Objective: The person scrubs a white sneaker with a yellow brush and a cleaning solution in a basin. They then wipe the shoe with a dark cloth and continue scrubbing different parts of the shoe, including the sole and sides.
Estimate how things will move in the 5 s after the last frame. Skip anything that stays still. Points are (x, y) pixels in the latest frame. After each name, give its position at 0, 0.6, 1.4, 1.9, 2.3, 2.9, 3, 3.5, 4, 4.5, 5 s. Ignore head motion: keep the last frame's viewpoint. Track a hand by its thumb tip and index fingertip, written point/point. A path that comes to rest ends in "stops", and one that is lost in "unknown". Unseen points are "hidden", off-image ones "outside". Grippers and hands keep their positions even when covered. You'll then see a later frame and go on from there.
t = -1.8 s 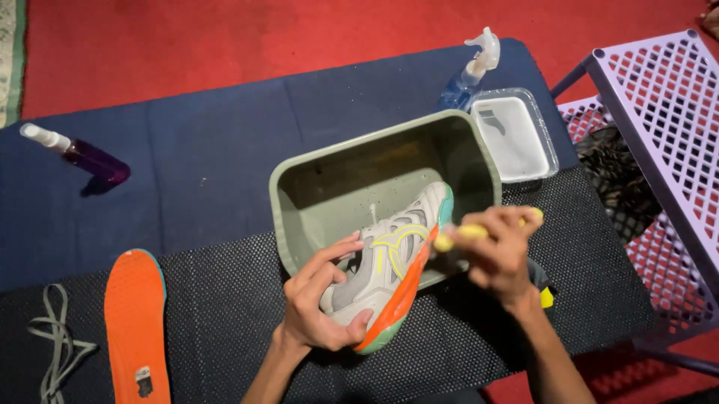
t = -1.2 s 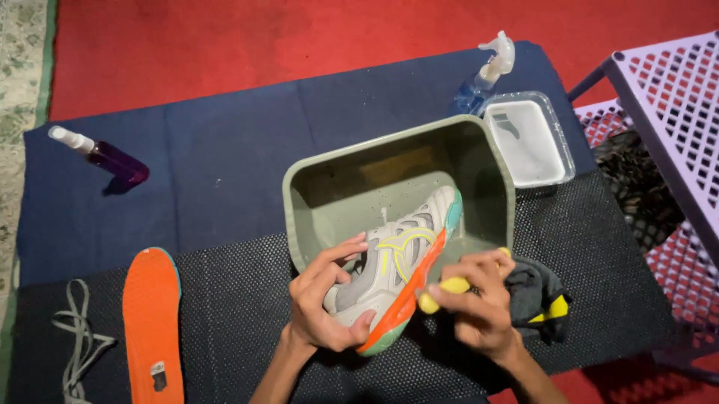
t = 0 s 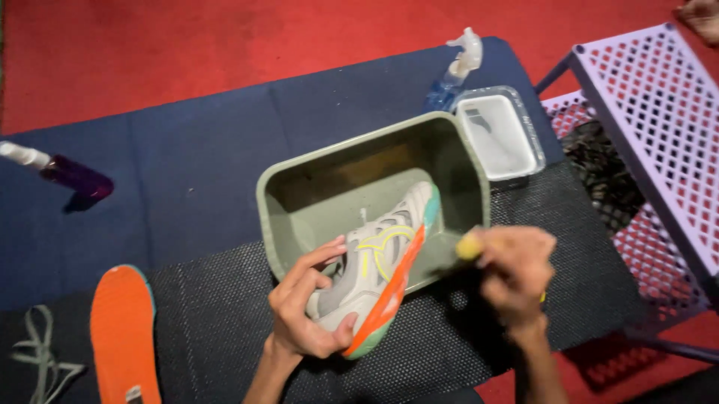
yellow brush: (483, 245) (531, 163) (546, 165) (541, 191) stops
dark grey cloth with yellow patch: (520, 291) (520, 291) (520, 291) (520, 291) (536, 271) (424, 247) (420, 265) (425, 277) (376, 361) (406, 313) (400, 331)
right hand: (484, 268)/(480, 259) (512, 160)/(514, 152) (539, 161)/(544, 142) (533, 215)/(583, 184) (531, 276)/(566, 240) (438, 279)/(419, 246) (429, 298)/(410, 264) (434, 283)/(422, 250) (407, 401)/(371, 370) (435, 305)/(417, 273) (435, 326)/(403, 312)

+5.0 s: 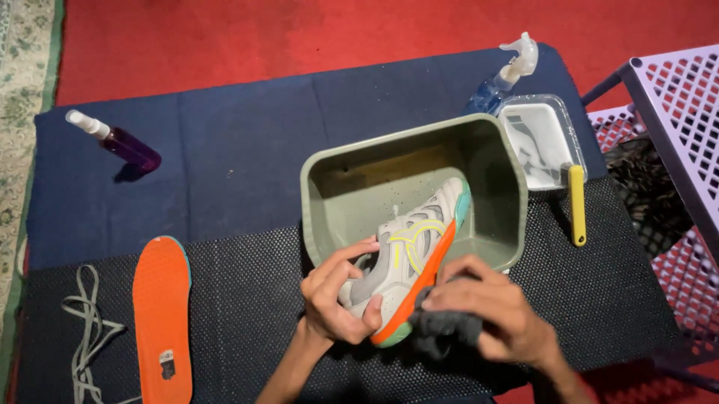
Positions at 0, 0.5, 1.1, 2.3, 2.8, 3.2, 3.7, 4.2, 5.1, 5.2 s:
white sneaker with orange and green sole: (406, 260) (406, 258) (402, 255) (397, 252) (402, 288) (408, 301) (434, 319) (446, 317) stops
dark grey cloth with yellow patch: (445, 323) (439, 312) (477, 268) (502, 310) (515, 292) (506, 303) (539, 271) (532, 271) (557, 279) (564, 282)
left hand: (376, 299)/(357, 291) (376, 299)/(357, 291) (378, 298)/(356, 289) (381, 306)/(354, 301) (370, 381)/(390, 377) (408, 384)/(409, 375) (437, 356)/(389, 300) (440, 359)/(415, 306) (439, 360)/(409, 307) (444, 361)/(417, 310)
right hand: (462, 327)/(432, 309) (452, 326)/(421, 308) (492, 286)/(471, 241) (519, 317)/(506, 288) (546, 272)/(536, 230) (510, 283)/(511, 247) (538, 282)/(545, 242) (534, 290)/(528, 254) (568, 291)/(565, 255) (582, 287)/(594, 258)

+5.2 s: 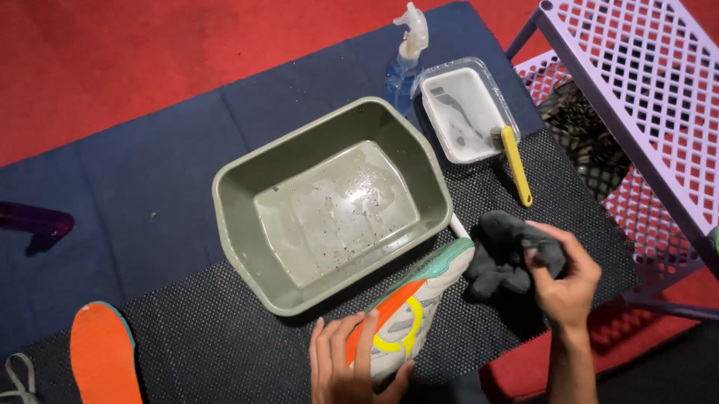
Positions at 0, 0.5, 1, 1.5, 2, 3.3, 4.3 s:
white sneaker with orange and green sole: (406, 314) (405, 308) (403, 309) (414, 302) (385, 303) (370, 297) (340, 310)
dark grey cloth with yellow patch: (509, 256) (483, 249) (476, 245) (532, 249) (473, 247) (430, 240) (382, 259)
left hand: (410, 361)/(374, 316) (412, 327)/(425, 312) (414, 332)/(425, 313) (392, 350)/(392, 329) (370, 353)/(356, 322) (352, 356)/(345, 321) (325, 365)/(309, 328)
right hand: (529, 256)/(534, 225) (492, 282)/(474, 246) (486, 276)/(466, 241) (545, 253)/(555, 219) (498, 303)/(477, 247) (433, 276)/(406, 241) (395, 277)/(364, 262)

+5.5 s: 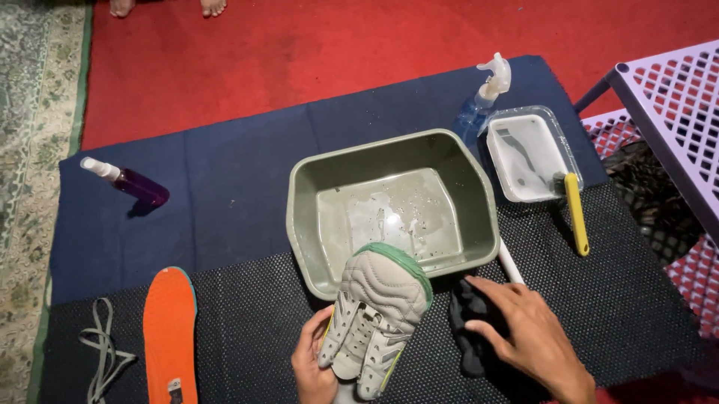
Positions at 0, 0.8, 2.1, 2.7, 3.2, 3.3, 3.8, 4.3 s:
white sneaker with orange and green sole: (373, 320) (363, 341) (364, 334) (359, 334) (370, 334) (368, 334) (361, 332) (363, 336)
yellow brush: (576, 212) (576, 212) (588, 200) (535, 255) stops
dark grey cloth with yellow patch: (474, 323) (495, 323) stops
blue trigger spray bottle: (480, 103) (480, 103) (480, 103) (480, 103) (479, 100) (515, 91) (618, 259) (589, 251)
left hand: (348, 348)/(331, 310) (347, 356)/(353, 306) (343, 349)/(351, 302) (345, 354)/(347, 306) (350, 347)/(357, 301) (348, 347)/(355, 302) stops
right hand: (472, 326)/(472, 280) (408, 364)/(407, 317) (595, 220)/(595, 204) (554, 226)/(569, 201) (465, 92)/(481, 43) (514, 70)/(522, 42) (567, 243)/(557, 231) (538, 237)/(578, 244)

